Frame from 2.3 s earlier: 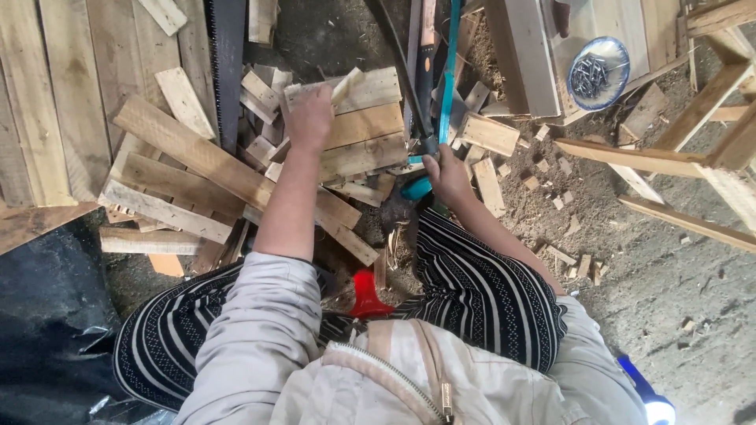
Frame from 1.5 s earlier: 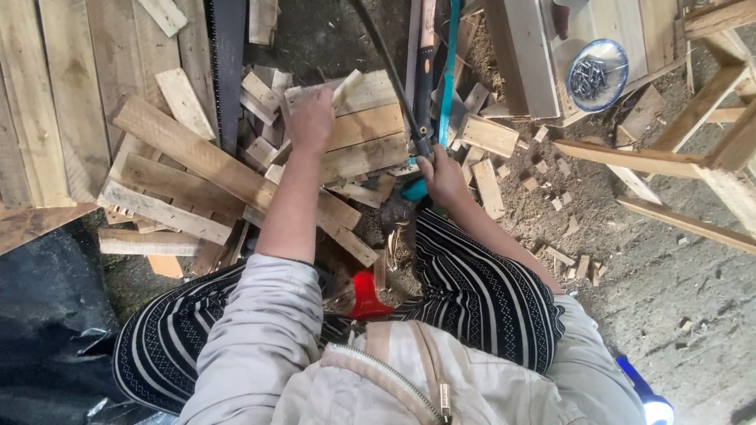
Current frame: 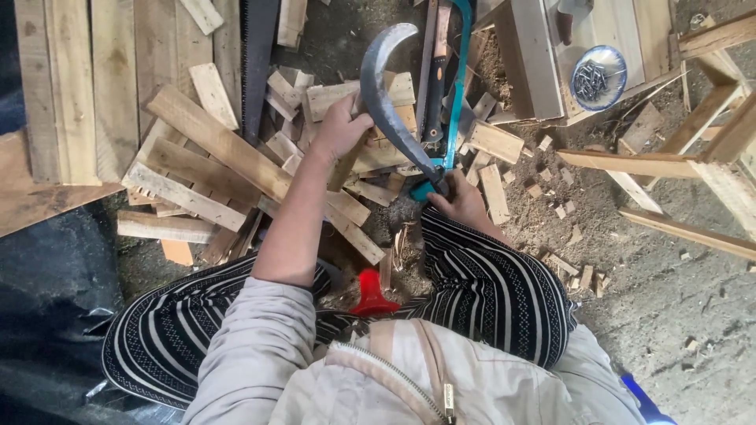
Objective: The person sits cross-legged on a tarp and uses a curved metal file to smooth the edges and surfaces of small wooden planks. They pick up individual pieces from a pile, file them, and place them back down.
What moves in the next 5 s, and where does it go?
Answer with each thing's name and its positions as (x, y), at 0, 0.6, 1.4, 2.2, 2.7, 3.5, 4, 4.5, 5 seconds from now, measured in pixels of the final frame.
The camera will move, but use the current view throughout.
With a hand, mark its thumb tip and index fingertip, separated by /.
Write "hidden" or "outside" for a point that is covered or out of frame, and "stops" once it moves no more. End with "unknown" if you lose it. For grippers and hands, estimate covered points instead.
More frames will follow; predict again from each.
curved metal sickle blade: (408, 144) (596, 135) (310, 266) (332, 256) (333, 253) (328, 269) (344, 251) (339, 254) (340, 255)
short pale wooden plank: (352, 136) (397, 165) (260, 316) (274, 306) (284, 303) (235, 238) (216, 248) (199, 247) (250, 242)
left hand: (377, 128)/(379, 106) (418, 149)/(431, 126) (275, 258)/(277, 228) (283, 256)/(284, 231) (292, 248)/(288, 205) (291, 236)/(283, 225) (262, 221)/(270, 222) (255, 221)/(264, 222) (279, 231)/(283, 220)
right hand: (425, 197)/(442, 178) (549, 176)/(571, 86) (291, 286)/(299, 202) (300, 247)/(304, 206) (299, 246)/(303, 210) (300, 278)/(305, 196) (315, 233)/(313, 205) (311, 249)/(310, 203) (310, 249)/(310, 206)

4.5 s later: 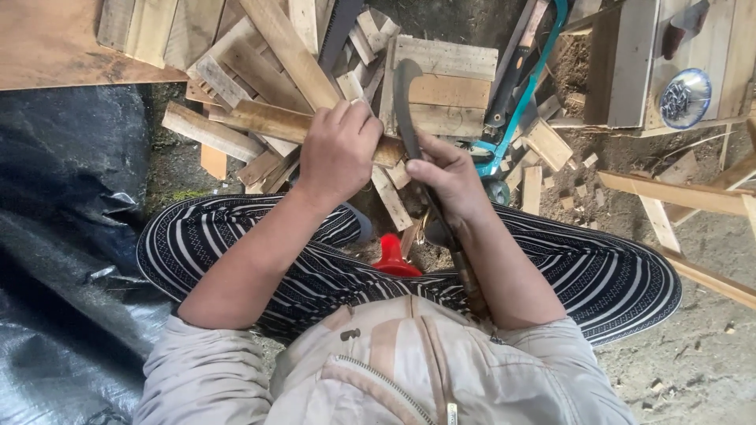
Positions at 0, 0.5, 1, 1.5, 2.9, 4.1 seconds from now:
curved metal sickle blade: (426, 183) (427, 183) (418, 191) (426, 185) (444, 195) (474, 186)
short pale wooden plank: (313, 130) (343, 149) (369, 185) (374, 196) (364, 193) (363, 140)
left hand: (375, 121)/(374, 129) (371, 149)/(381, 138) (391, 169)/(403, 165) (400, 179)/(399, 182) (395, 150)/(398, 136) (371, 144)/(370, 134)
right hand: (408, 167)/(412, 130) (407, 168)/(412, 131) (400, 177)/(413, 126) (400, 162)/(406, 135) (428, 147)/(409, 136) (471, 130)/(452, 117)

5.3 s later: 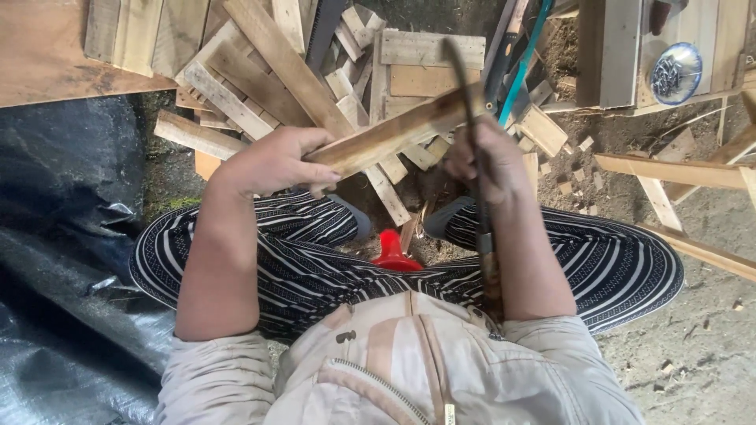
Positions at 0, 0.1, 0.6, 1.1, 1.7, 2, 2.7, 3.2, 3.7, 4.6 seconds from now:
curved metal sickle blade: (483, 183) (484, 179) (424, 186) (470, 171) (480, 173) (429, 180) (421, 187) (431, 182) (478, 174) (426, 180)
short pale wooden plank: (396, 132) (403, 127) (393, 135) (382, 123) (405, 126) (391, 119) (390, 130) (380, 137) (409, 139) (386, 133)
left hand: (335, 174)/(340, 159) (340, 167)/(345, 153) (356, 151)/(359, 144) (332, 148)/(336, 142) (343, 127)/(361, 129) (357, 134)/(356, 127) (351, 146)/(358, 138) (346, 154)/(349, 143) (358, 136)/(376, 165) (348, 171)/(361, 151)
right hand: (483, 126)/(483, 132) (471, 122)/(485, 125) (387, 160)/(443, 90) (449, 122)/(504, 87) (490, 114)/(478, 99) (401, 155)/(454, 90) (384, 167)/(453, 92) (399, 164)/(455, 102) (476, 117)/(474, 84) (390, 146)/(450, 82)

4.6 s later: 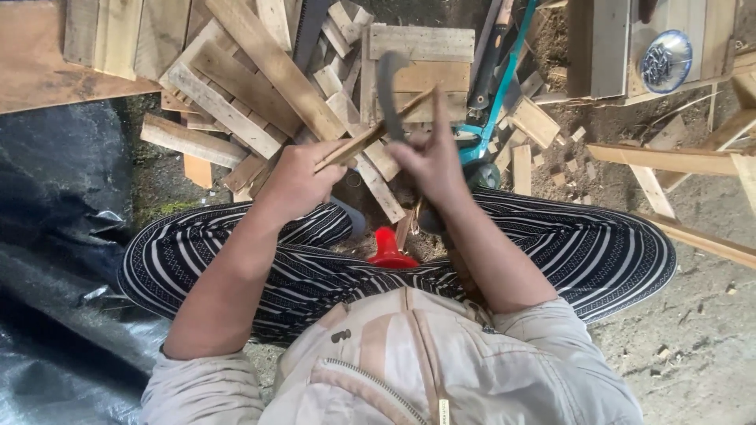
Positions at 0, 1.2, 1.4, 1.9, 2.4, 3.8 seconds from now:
curved metal sickle blade: (418, 177) (477, 164) (460, 165) (372, 204) (381, 197) (400, 181)
short pale wooden plank: (376, 131) (360, 123) (353, 103) (366, 124) (367, 128) (363, 139)
left hand: (339, 171)/(351, 150) (309, 172)/(333, 152) (305, 155)/(322, 131) (329, 158)/(335, 120) (331, 159)/(343, 125) (335, 169)/(348, 126)
right hand: (380, 144)/(439, 76) (463, 107)/(512, 77) (437, 120)/(486, 76) (339, 218)/(361, 129) (372, 205)/(372, 167) (388, 192)/(384, 170)

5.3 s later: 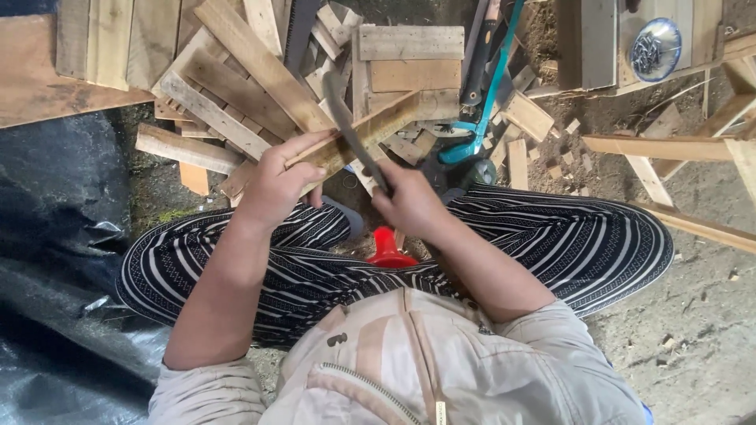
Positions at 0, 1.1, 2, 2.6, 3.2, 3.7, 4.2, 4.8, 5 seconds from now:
curved metal sickle blade: (385, 187) (446, 161) (470, 168) (427, 172) (393, 184) (394, 180) (411, 175) (420, 173) (470, 160)
short pale wooden plank: (352, 139) (353, 144) (361, 134) (350, 120) (350, 137) (355, 141) (346, 152) (345, 154) (328, 129)
left hand: (324, 174)/(337, 130) (316, 179)/(332, 138) (294, 157)/(332, 135) (333, 166)/(337, 152) (327, 180)/(336, 157) (324, 184)/(332, 157) (312, 190)/(322, 164) (311, 193)/(322, 165) (296, 177)/(305, 153)
right hand: (375, 196)/(370, 179) (426, 152)/(425, 131) (486, 114)/(448, 95) (405, 159)/(408, 138) (364, 179)/(371, 164) (375, 177)/(380, 167) (383, 167)/(390, 150) (393, 156)/(400, 142) (450, 120)/(446, 120)

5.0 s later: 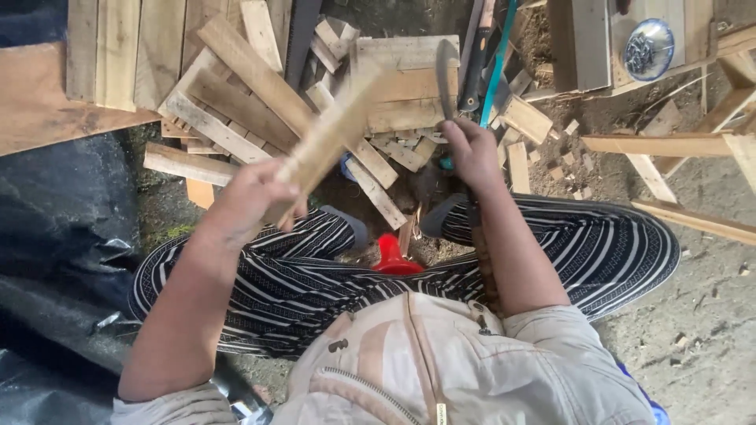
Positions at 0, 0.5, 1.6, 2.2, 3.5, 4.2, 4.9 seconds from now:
curved metal sickle blade: (464, 165) (429, 176) (380, 195) (422, 175) (366, 207) stops
short pale wooden plank: (325, 139) (238, 135) (341, 167) (311, 161) (292, 156) (297, 163) (299, 169)
left hand: (294, 188)/(303, 163) (325, 132)/(333, 146) (339, 182)/(336, 182) (324, 165)/(324, 157) (301, 155)/(308, 166) (305, 164)/(306, 164) (309, 174)/(313, 178)
right hand: (443, 127)/(440, 127) (430, 159)/(401, 121) (367, 193)/(392, 128) (411, 156)/(425, 119) (357, 206)/(388, 151) (355, 209)/(385, 149) (355, 212)/(381, 149)

